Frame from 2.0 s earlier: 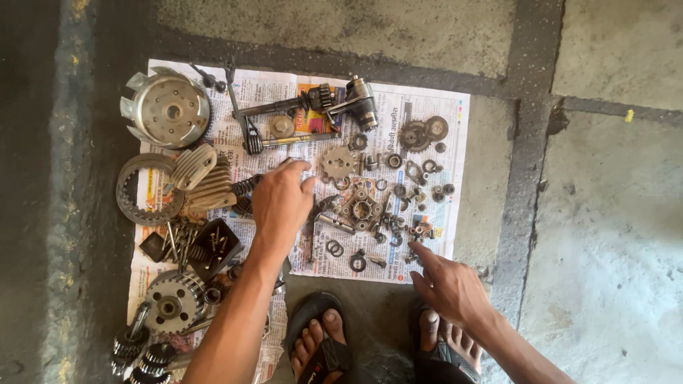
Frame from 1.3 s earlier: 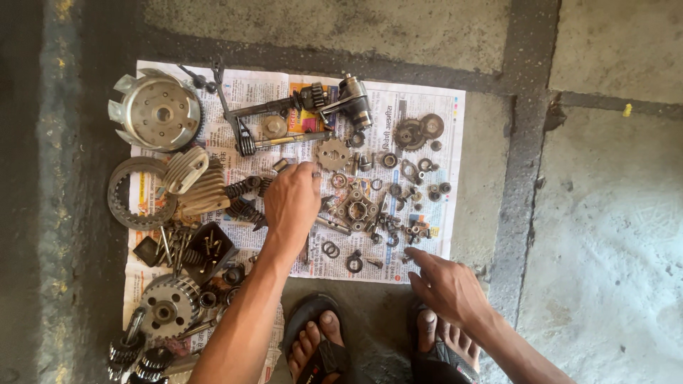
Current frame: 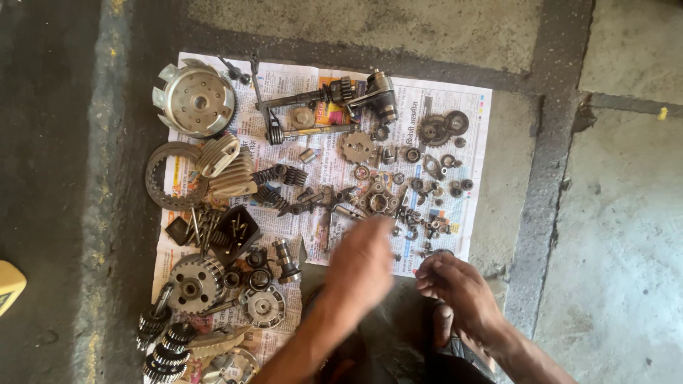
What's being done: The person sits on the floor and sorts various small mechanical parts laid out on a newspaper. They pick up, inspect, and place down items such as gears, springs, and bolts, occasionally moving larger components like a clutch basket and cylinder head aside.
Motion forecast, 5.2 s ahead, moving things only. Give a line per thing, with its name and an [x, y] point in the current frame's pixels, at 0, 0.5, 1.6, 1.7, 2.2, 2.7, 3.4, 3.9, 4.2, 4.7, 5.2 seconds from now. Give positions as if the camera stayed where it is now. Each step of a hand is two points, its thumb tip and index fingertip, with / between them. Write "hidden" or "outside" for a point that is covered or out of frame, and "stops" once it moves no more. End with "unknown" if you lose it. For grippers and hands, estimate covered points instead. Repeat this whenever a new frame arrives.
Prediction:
square four-hole clutch lifter plate: [379, 201] [379, 201] [379, 201] [379, 201] [372, 203] [372, 207] [356, 212] stops
left hand: [381, 250]/[389, 227] [308, 228]/[299, 217] [321, 216]/[327, 199] [347, 215]/[347, 199] [379, 223]/[370, 219] [348, 211]/[354, 235] [352, 221]/[348, 215] [381, 255]/[388, 248] [353, 235]/[348, 230] [358, 246]/[351, 239] [310, 234]/[300, 224]
right hand: [441, 260]/[424, 269] [444, 263]/[430, 270] [452, 266]/[434, 266] [448, 265]/[431, 267] [449, 266]/[432, 267] [450, 267]/[433, 267] [456, 265]/[437, 267] [471, 272]/[452, 265] stops

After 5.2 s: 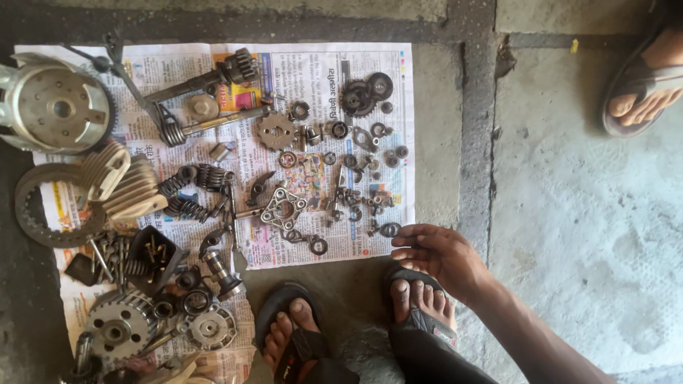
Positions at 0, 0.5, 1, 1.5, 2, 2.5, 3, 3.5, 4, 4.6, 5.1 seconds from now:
left hand: [232, 248]/[219, 238] [179, 222]/[159, 218] [198, 229]/[175, 225] [343, 261]/[326, 246] [346, 251]/[350, 244] [341, 208]/[345, 191] [345, 212]/[344, 204] [328, 208]/[347, 183] [339, 213]/[340, 195] [353, 242]/[381, 244] [346, 239]/[360, 243]
right hand: [423, 237]/[405, 234] [424, 236]/[406, 234] [404, 244]/[389, 244] [405, 242]/[391, 239] [414, 239]/[396, 237] [417, 238]/[397, 234] [413, 236]/[398, 231] [423, 234]/[403, 228] [434, 232]/[412, 223] [390, 290]/[371, 257] [397, 163]/[391, 145]

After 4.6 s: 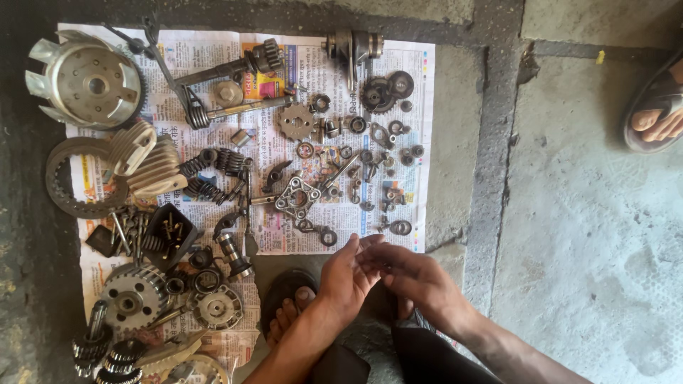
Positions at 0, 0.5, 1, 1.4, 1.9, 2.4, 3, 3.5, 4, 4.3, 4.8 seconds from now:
dark steel toothed sprocket: [378, 95] [378, 95] [368, 101] [399, 113] [397, 95] [353, 96] stops
black round gear wheel: [400, 84] [400, 84] [407, 97] [414, 109] [397, 117] [376, 126] stops
left hand: [351, 235]/[379, 238] [346, 231]/[359, 236] [336, 228]/[354, 239] [331, 229]/[348, 236] [335, 235]/[350, 239] [332, 240]/[347, 246] [334, 241]/[349, 246] [331, 244]/[346, 248] [328, 245]/[343, 250] [325, 246]/[338, 248] [301, 253]/[290, 241]
right hand: [387, 283]/[369, 250] [400, 158]/[396, 140] [371, 121]/[390, 79] [403, 120]/[410, 114] [403, 97]/[406, 89] [405, 162]/[398, 137] [379, 187]/[379, 151] [398, 198]/[396, 159] [389, 242]/[375, 216] [401, 237]/[392, 205] [396, 238]/[400, 219]

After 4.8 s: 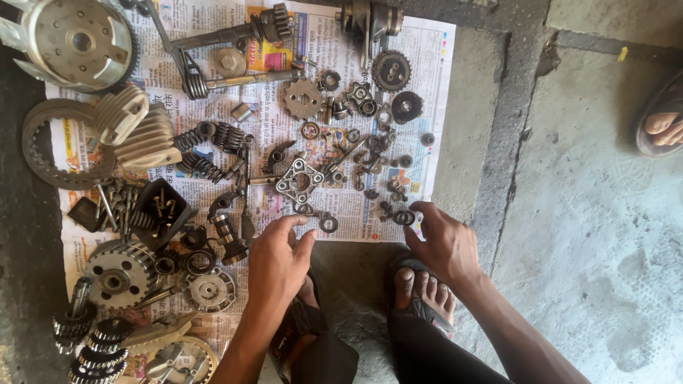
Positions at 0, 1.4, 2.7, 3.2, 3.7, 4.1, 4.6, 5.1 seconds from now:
black plastic tray of bolts: [160, 212] [160, 212] [160, 212] [160, 212] [160, 212] [160, 212] [94, 211] [89, 187]
left hand: [312, 236]/[301, 223] [59, 235]/[61, 221] [161, 218]/[142, 192] [108, 261]/[99, 251] [106, 257]/[100, 246] [142, 246]/[130, 238] [132, 248]/[117, 238] [130, 252]/[117, 243]
right hand: [410, 227]/[417, 209] [430, 222]/[428, 202] [428, 222]/[427, 203] [432, 223]/[430, 203] [432, 227]/[428, 206] [321, 214]/[298, 183] [176, 175]/[137, 165] [193, 171]/[137, 141]

